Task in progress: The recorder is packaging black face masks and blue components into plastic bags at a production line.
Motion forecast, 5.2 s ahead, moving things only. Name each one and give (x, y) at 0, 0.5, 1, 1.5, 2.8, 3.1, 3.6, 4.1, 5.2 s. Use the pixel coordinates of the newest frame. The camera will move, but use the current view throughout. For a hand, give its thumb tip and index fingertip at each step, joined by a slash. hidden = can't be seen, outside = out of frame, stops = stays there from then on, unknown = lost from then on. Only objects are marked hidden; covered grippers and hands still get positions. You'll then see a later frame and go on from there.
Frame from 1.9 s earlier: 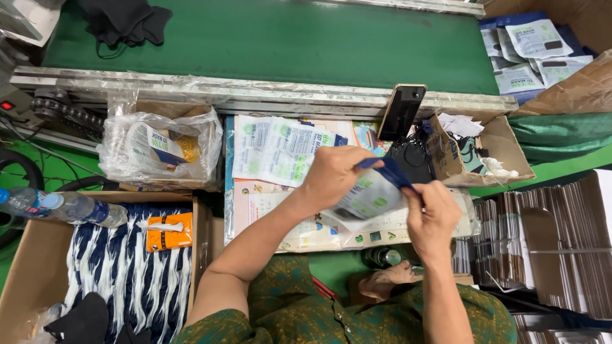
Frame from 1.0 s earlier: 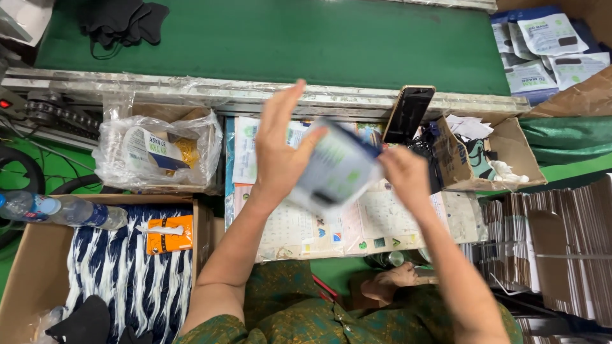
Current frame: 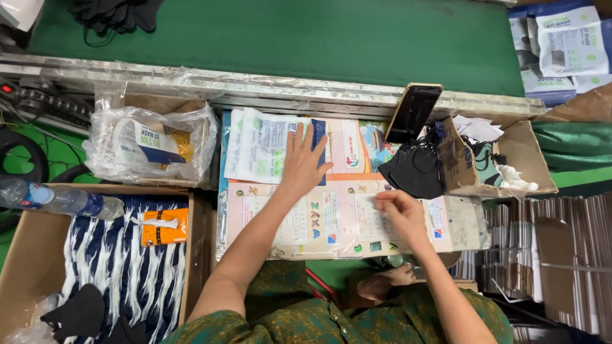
bunch of black face masks: (115, 14) (115, 14) (115, 14) hidden (435, 214) (384, 188) (367, 217) (375, 218) (399, 204)
white and blue mask bag: (285, 148) (283, 148) (283, 148) (283, 148) (283, 148) (283, 148) (283, 148) (283, 148) (291, 160)
left hand: (332, 165)/(324, 137) (319, 52)/(309, 24) (313, 53)/(297, 24) unknown
right hand: (386, 201)/(380, 195) (373, 204)/(369, 208) (367, 196)/(364, 204) (360, 199)/(359, 205) (434, 198)/(450, 183) (385, 202)/(413, 182) (362, 230)/(370, 213) (364, 224)/(385, 190) (387, 209)/(405, 192)

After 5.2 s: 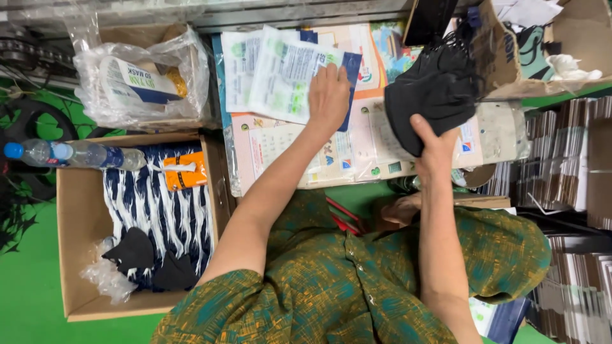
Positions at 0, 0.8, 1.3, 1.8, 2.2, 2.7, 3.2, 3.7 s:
bunch of black face masks: (430, 107) (398, 108) (404, 96) hidden hidden hidden hidden hidden
white and blue mask bag: (299, 78) (299, 82) (348, 81) (384, 131) (407, 139) (439, 141) (440, 141) (412, 122)
left hand: (345, 83)/(341, 74) (344, 85)/(345, 81) (366, 73)/(371, 51) (414, 127)/(424, 96) (420, 136)/(429, 102) (439, 126)/(450, 116) (449, 133)/(443, 125) (412, 76)/(406, 69)
right hand: (415, 121)/(437, 99) (389, 119)/(392, 106) (390, 105)/(412, 87) (410, 133)/(414, 125) (434, 140)/(434, 119) (466, 138)/(477, 124) (459, 135)/(472, 132) (457, 116)/(468, 113)

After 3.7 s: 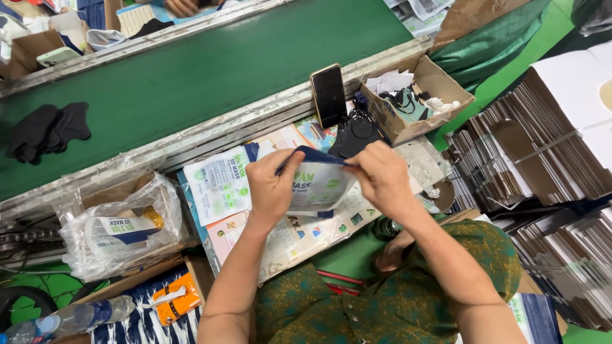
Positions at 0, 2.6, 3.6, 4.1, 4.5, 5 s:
bunch of black face masks: (48, 132) hidden (377, 195) (298, 163) (312, 191) (313, 193)
right hand: (348, 167)/(352, 162) (329, 188)/(326, 189) (373, 159)/(366, 135) (336, 159)/(343, 146) (338, 199)/(337, 179) (325, 204)/(327, 174)

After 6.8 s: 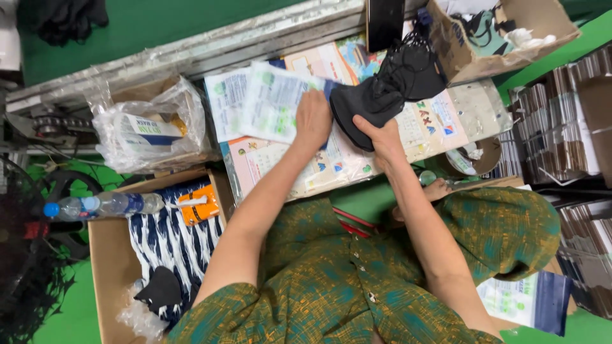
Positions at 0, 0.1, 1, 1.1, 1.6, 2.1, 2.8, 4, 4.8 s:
white and blue mask bag: (282, 103) (286, 106) (325, 90) (356, 108) (378, 125) (402, 127) (355, 121) hidden hidden
white and blue mask bag: (228, 103) (228, 103) (228, 103) (228, 103) (228, 103) (228, 103) (228, 103) (262, 106) (274, 107)
left hand: (323, 105)/(322, 99) (328, 110)/(327, 101) (372, 96)/(362, 64) (385, 110)/(388, 79) (387, 116)/(393, 97) (412, 119)/(415, 108) (354, 78)/(349, 63) (306, 116)/(285, 93) (270, 6)/outside
right hand: (356, 118)/(361, 106) (358, 118)/(364, 104) (381, 114)/(380, 96) (386, 121)/(390, 113) (407, 122)/(401, 110) (426, 119)/(431, 112) (395, 103)/(401, 103) (379, 126)/(374, 120) (374, 121)/(371, 117)

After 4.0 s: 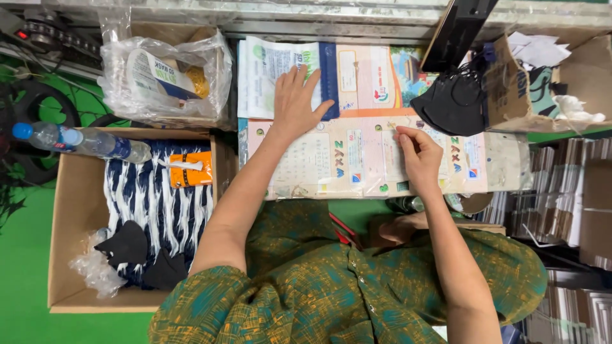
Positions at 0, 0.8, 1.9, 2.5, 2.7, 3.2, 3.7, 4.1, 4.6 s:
bunch of black face masks: outside outside outside outside (460, 105) (585, 124) (415, 133) (406, 148) (410, 175)
white and blue mask bag: (290, 78) (303, 84) stops
left hand: (330, 103)/(316, 72) outside outside (342, 1)/outside (388, 101)/(401, 82) (369, 121)/(370, 92) (379, 140)/(384, 122) (384, 164)/(382, 106) (388, 175)/(405, 156)
right hand: (402, 136)/(398, 129) (400, 130)/(397, 125) (403, 122)/(400, 116) (437, 97)/(475, 53) (445, 103)/(469, 53) (484, 127)/(506, 113) (419, 148)/(480, 109) (384, 165)/(398, 142) (383, 171)/(389, 151)

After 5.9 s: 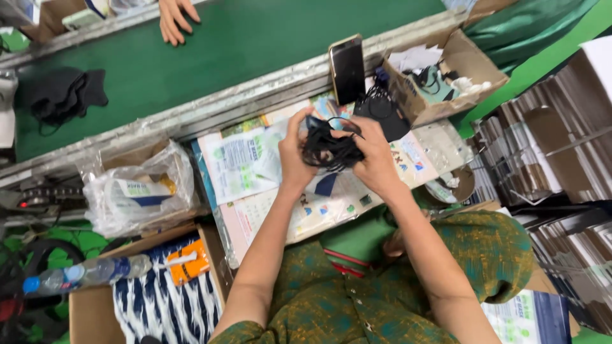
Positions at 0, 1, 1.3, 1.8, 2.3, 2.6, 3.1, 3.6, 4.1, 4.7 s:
white and blue mask bag: (296, 141) (351, 148) (359, 151) (331, 152) hidden hidden hidden hidden hidden hidden
white and blue mask bag: (287, 172) (287, 172) (287, 172) (287, 172) (297, 150) (271, 146) (249, 155) (238, 168) (238, 168) (232, 155)
left hand: (331, 143)/(313, 109) (351, 145)/(351, 130) (370, 142)/(359, 142) (319, 119)/(316, 120) (341, 161)/(334, 133) (310, 165)/(294, 145) (276, 166)/(249, 155) (291, 184)/(257, 162) (278, 187)/(253, 166) (257, 140)/(233, 117)
right hand: (349, 151)/(338, 132) (366, 148)/(367, 124) (378, 140)/(383, 137) (358, 139)/(366, 137) (443, 20)/(430, 19) (382, 132)/(376, 128) (357, 157)/(352, 153) (350, 162)/(346, 159) stops

